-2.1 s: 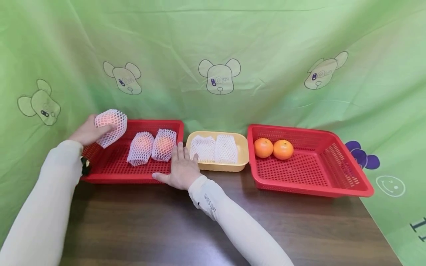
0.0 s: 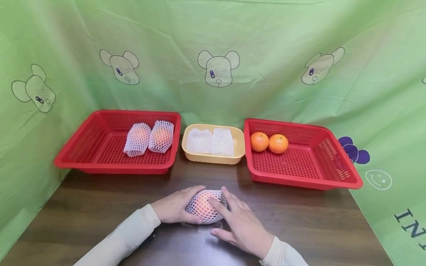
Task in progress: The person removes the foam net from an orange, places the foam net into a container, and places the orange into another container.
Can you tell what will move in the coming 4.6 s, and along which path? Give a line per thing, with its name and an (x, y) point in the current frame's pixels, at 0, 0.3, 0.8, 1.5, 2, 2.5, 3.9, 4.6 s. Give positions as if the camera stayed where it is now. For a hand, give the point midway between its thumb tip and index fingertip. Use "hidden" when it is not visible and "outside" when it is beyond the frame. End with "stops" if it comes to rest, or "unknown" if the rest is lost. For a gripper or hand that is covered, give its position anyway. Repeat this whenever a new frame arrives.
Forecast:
orange: (206, 206) (207, 205) (209, 206) (233, 204) (241, 203) (242, 201) (290, 196) (310, 133)
white foam net: (206, 206) (206, 206) (202, 205) (196, 140) (205, 143) (206, 146) (202, 140) (202, 140)
left hand: (209, 205) (204, 207) (203, 204) (199, 124) (210, 130) (215, 130) unknown
right hand: (215, 217) (227, 204) (217, 209) (233, 204) (239, 203) (241, 201) (291, 194) (312, 131)

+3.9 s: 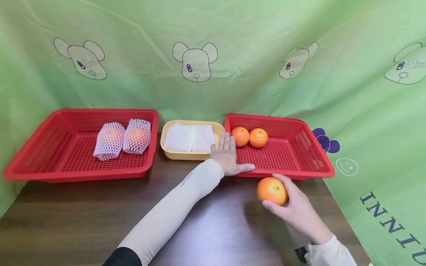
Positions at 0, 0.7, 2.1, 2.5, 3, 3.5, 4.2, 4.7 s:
orange: (272, 191) (288, 127) (275, 139) stops
right hand: (272, 188) (290, 125) (281, 137) (285, 129) (287, 132) (272, 164) (217, 166) (160, 159)

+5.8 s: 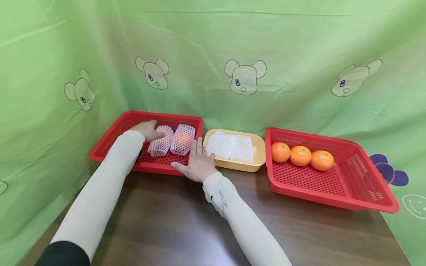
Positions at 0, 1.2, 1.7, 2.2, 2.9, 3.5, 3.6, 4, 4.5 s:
orange: (162, 138) (163, 137) (155, 126) (149, 122) (150, 139) (203, 182) (213, 188) (228, 203) (222, 201)
white foam net: (160, 141) (163, 140) (155, 130) (152, 125) (153, 141) (208, 182) (217, 189) (230, 203) (220, 201)
left hand: (162, 130) (166, 131) (158, 120) (156, 117) (159, 134) (214, 182) (223, 189) (235, 205) (222, 200)

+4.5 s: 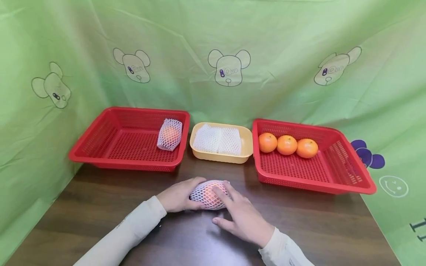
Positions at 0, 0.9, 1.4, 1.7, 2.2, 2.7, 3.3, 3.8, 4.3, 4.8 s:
orange: (211, 195) (221, 196) (233, 204) (237, 205) (238, 204) (244, 206) (266, 214) (286, 224) (306, 191) (284, 155)
white foam net: (209, 195) (209, 194) (218, 139) (230, 137) (234, 144) (236, 144) (232, 140) stops
left hand: (210, 194) (206, 184) (223, 121) (239, 121) (247, 135) (241, 148) (269, 145) (274, 156) unknown
right hand: (219, 203) (226, 199) (234, 205) (238, 206) (238, 205) (245, 207) (266, 214) (286, 224) (309, 190) (289, 153)

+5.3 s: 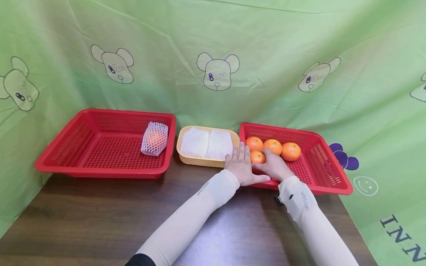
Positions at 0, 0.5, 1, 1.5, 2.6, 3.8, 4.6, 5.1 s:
orange: (155, 139) (155, 139) (155, 139) (155, 139) (155, 139) (155, 137) (157, 135) (138, 114)
white foam net: (154, 139) (154, 139) (154, 139) (154, 139) (154, 139) (156, 139) (158, 139) (141, 117)
right hand: (260, 156) (261, 156) (263, 156) (271, 162) (219, 179) (160, 155) stops

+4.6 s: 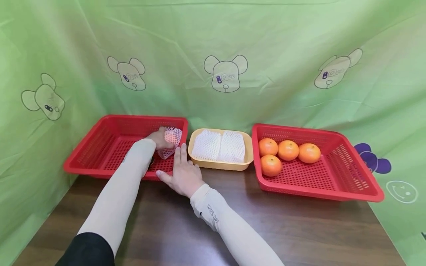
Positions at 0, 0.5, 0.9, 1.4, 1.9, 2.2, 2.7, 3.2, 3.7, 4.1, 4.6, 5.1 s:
orange: (169, 138) (149, 119) (136, 138) (175, 188) (214, 213) (210, 213) (210, 211) (215, 210) (238, 200) (242, 204) (240, 204) (247, 209)
white foam net: (170, 142) (152, 122) (141, 140) (178, 189) (215, 215) (211, 213) (211, 213) (206, 213) (216, 182) (219, 131) (226, 141) (221, 145)
left hand: (172, 137) (153, 117) (143, 134) (182, 188) (220, 212) (216, 211) (209, 211) (209, 214) (210, 171) (212, 125) (227, 127) (237, 145)
right hand: (171, 160) (170, 159) (173, 160) (213, 177) (227, 207) (215, 221) (231, 210) (221, 212) (240, 200) (245, 204) (242, 204) (248, 209)

